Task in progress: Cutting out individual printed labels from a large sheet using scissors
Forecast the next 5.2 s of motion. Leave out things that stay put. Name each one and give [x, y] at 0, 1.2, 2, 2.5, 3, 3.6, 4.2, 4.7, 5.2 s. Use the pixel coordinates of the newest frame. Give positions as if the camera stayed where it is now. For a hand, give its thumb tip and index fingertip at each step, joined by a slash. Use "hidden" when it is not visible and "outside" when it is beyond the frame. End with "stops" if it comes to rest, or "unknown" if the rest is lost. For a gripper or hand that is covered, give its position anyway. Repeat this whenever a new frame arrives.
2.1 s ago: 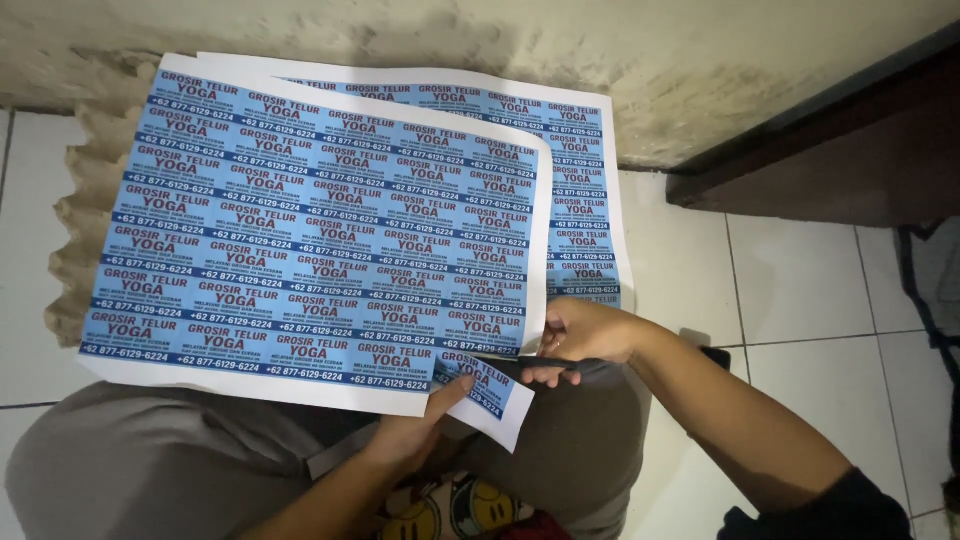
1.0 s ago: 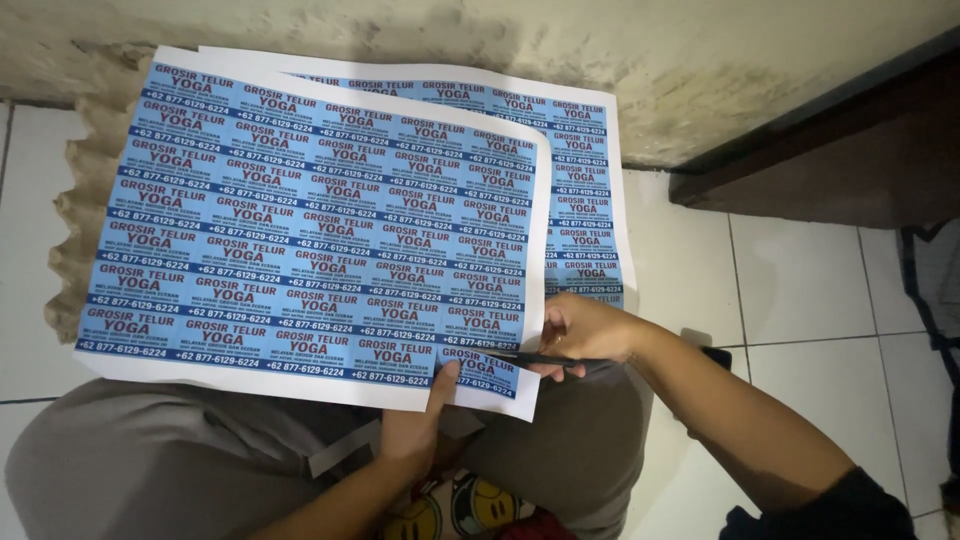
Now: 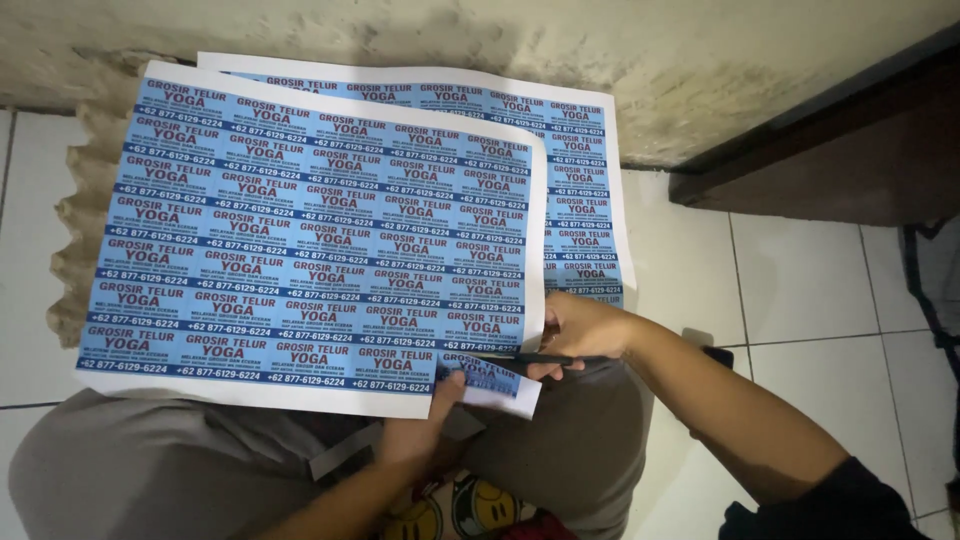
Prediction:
large sheet of blue printed labels: [318, 245] [325, 240] [323, 240] [312, 239] [309, 239] [311, 235] [293, 227] [326, 239] [339, 225]
black-handled scissors: [525, 357] [501, 396] [502, 395] [503, 388] [500, 389] [500, 385] [579, 358] [614, 351] [687, 374]
small blue printed label: [485, 376] [463, 396] [463, 404] [463, 407] [460, 406] [466, 416] [467, 400] [525, 353] [587, 406]
left hand: [455, 382]/[446, 369] [365, 376]/[348, 316] [423, 391]/[395, 347] [422, 391]/[407, 364] [420, 393]/[405, 363] [429, 399]/[414, 370] [426, 382]/[417, 357] [490, 343]/[482, 325] [535, 414]/[546, 388]
right hand: [535, 377]/[528, 366] [515, 416]/[493, 392] [512, 411]/[491, 377] [519, 401]/[490, 367] [509, 396]/[495, 378] [506, 407]/[483, 356] [579, 391]/[569, 339] [591, 375]/[605, 334] [649, 396]/[675, 336]

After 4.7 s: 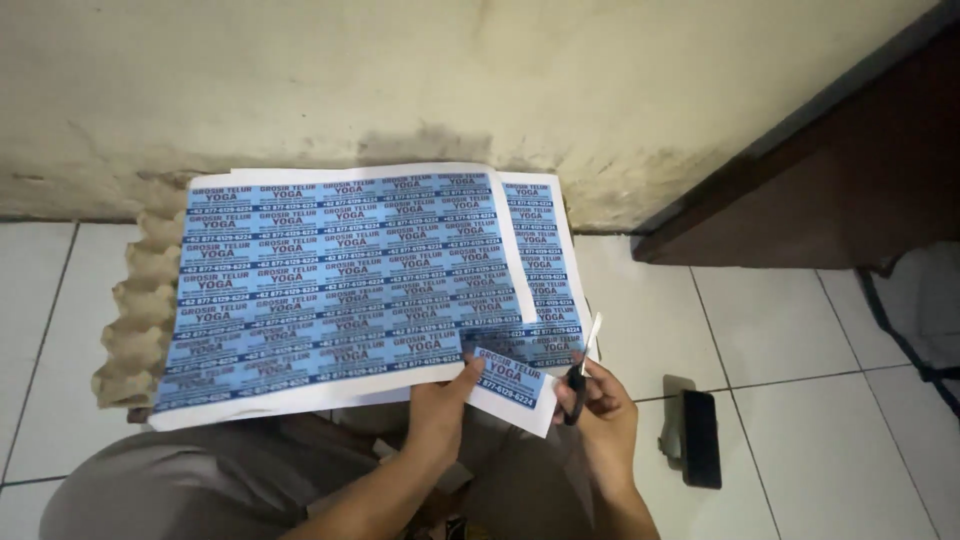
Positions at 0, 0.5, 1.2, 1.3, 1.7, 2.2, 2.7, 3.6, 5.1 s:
black-handled scissors: [581, 370] [638, 382] [498, 271] [496, 271] [463, 291] [451, 367] [422, 389] stops
small blue printed label: [507, 378] [558, 416] [412, 303] [406, 302] [410, 309] [366, 291] [371, 299] [372, 303] [390, 314]
left hand: [476, 369]/[470, 356] [512, 423]/[525, 406] [384, 324]/[398, 310] [382, 322]/[395, 305] [418, 350]/[423, 320] [391, 327]/[385, 295] [397, 337]/[391, 303] [398, 340]/[392, 306] [385, 337]/[377, 301]
right hand: [561, 391]/[574, 358] [608, 404]/[626, 352] [477, 292]/[497, 254] [471, 296]/[490, 256] [442, 322]/[454, 284] [440, 387]/[449, 355] [413, 417]/[427, 376] stops

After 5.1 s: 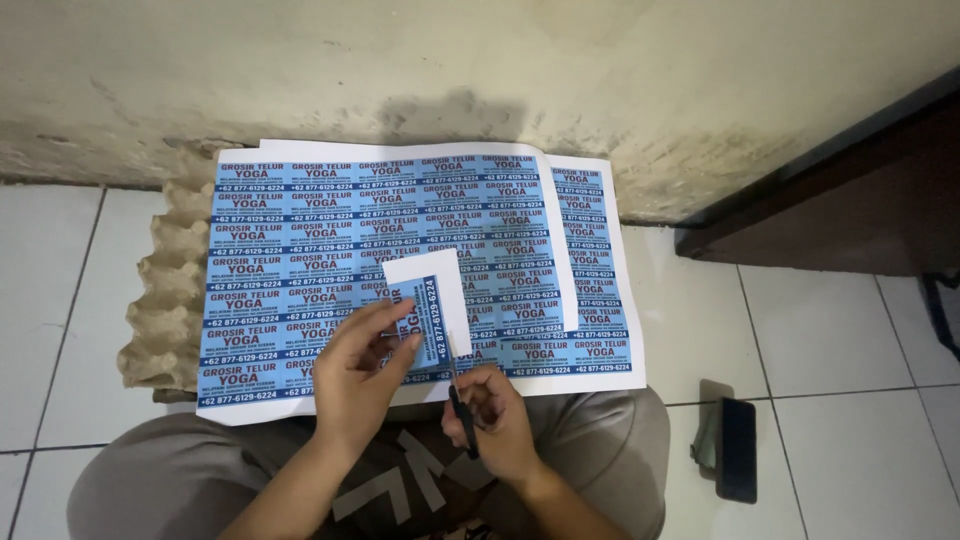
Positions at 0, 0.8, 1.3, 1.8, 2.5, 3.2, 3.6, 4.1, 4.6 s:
small blue printed label: [422, 321] [425, 324] [424, 324] [431, 331] [437, 335] [433, 334] [434, 343] [434, 342] [442, 352]
left hand: [416, 345]/[408, 307] [423, 348]/[413, 309] [421, 346]/[413, 307] [428, 353]/[424, 313] [434, 361]/[430, 318] [431, 355]/[424, 312] [425, 348]/[421, 309] [426, 349]/[419, 309] [434, 357]/[429, 317]

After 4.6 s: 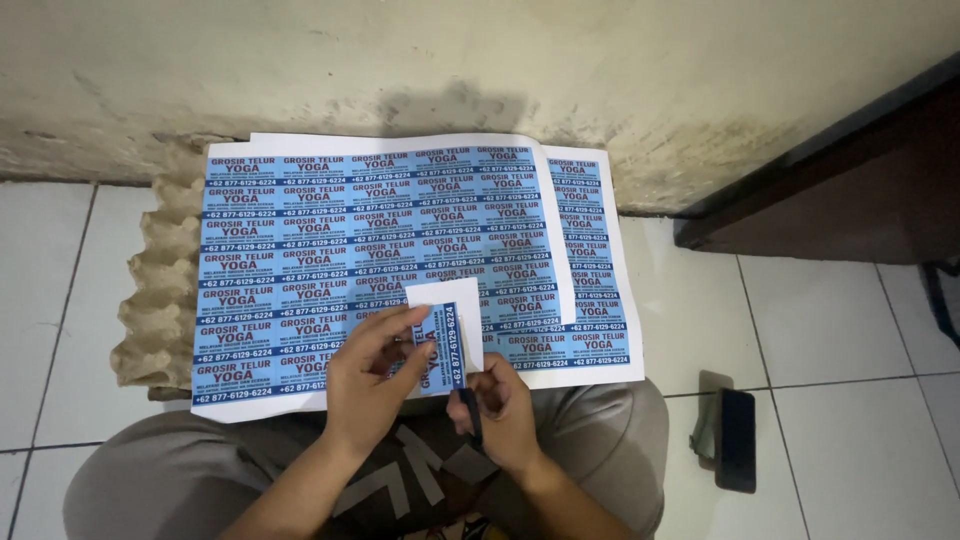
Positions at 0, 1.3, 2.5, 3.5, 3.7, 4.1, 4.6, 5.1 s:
black-handled scissors: [468, 384] [475, 383] [474, 380] [483, 383] [480, 385] [476, 394] [481, 410] [480, 408]
small blue printed label: [438, 348] [445, 356] [446, 354] [390, 345] [397, 356] [392, 376] stops
white L-shaped paper strip: hidden hidden hidden [437, 307] [446, 321] [446, 342] [451, 360] [453, 358]
left hand: [430, 353]/[424, 313] [437, 362]/[434, 320] [438, 360]/[436, 317] [389, 333]/[403, 294] [394, 341]/[415, 304] [411, 355]/[423, 326] [415, 365]/[426, 341] [416, 365]/[427, 341]
right hand: [451, 409]/[463, 373] [458, 404]/[469, 366] [458, 403]/[471, 367] [484, 410]/[488, 378] [490, 416]/[485, 384] [485, 425]/[482, 394] [477, 443]/[479, 399] [478, 441]/[479, 399]

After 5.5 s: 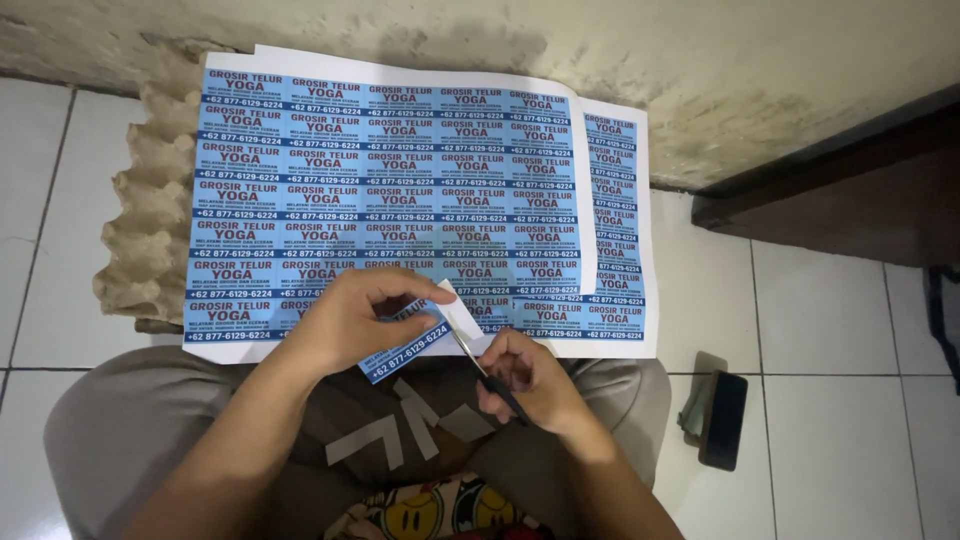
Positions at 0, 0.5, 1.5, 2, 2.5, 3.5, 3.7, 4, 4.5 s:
black-handled scissors: [486, 376] [485, 377] [482, 377] [482, 378] [480, 377] [480, 380] [480, 380] [483, 368] [537, 345]
small blue printed label: [402, 342] [400, 348] [398, 346] [405, 352] [403, 351] [408, 362] [409, 361] [385, 340] [310, 242]
white L-shaped paper strip: [468, 326] [467, 328] [463, 325] [467, 333] [465, 330] [468, 343] [469, 343] [449, 299] [360, 216]
left hand: [428, 327]/[442, 302] [427, 333]/[448, 306] [427, 329]/[447, 305] [433, 337]/[453, 313] [425, 326]/[448, 302] [431, 342]/[458, 314] [430, 342]/[457, 314] [403, 315]/[425, 275] [322, 221]/[323, 190]
right hand: [480, 409]/[486, 366] [478, 402]/[489, 370] [476, 406]/[486, 372] [475, 407]/[482, 371] [475, 408]/[483, 370] [470, 403]/[483, 370] [469, 408]/[481, 372] [480, 402]/[496, 371] [522, 372]/[528, 328]

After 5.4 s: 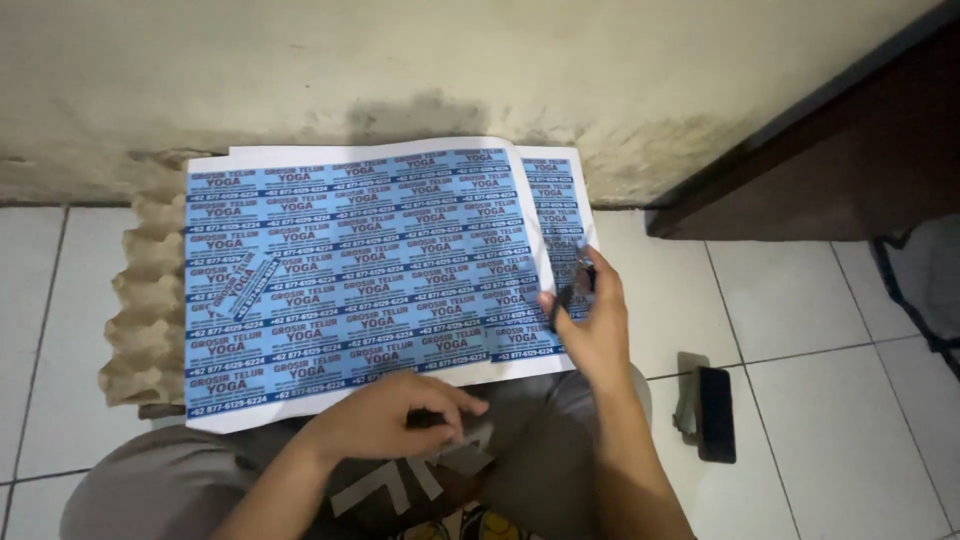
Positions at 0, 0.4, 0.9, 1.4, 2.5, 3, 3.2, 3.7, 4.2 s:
large sheet of blue printed labels: [357, 274] [355, 276] [396, 249] [419, 235] [572, 263] [648, 324] [677, 347] [422, 254] [348, 303]
black-handled scissors: [574, 288] [557, 259] [613, 270] [678, 278] hidden hidden hidden [802, 163] [622, 281]
small blue printed label: [243, 285] [243, 285] [243, 285] [287, 265] [331, 282] [332, 278] [332, 277] hidden hidden
white L-shaped paper strip: [480, 435] [463, 430] [445, 424] [428, 419] [428, 419] [428, 419] [428, 419] hidden hidden
left hand: [446, 443]/[451, 448] [455, 408]/[470, 390] [480, 448]/[490, 433] [325, 293]/[328, 257] [369, 321]/[372, 280] [395, 347]/[391, 275] [405, 349]/[415, 295] [149, 257]/[148, 232] [124, 265]/[178, 220]
right hand: [542, 301]/[587, 253] [536, 275]/[562, 247] [573, 276]/[606, 243] [623, 278]/[675, 252] [867, 280]/[844, 249] unknown

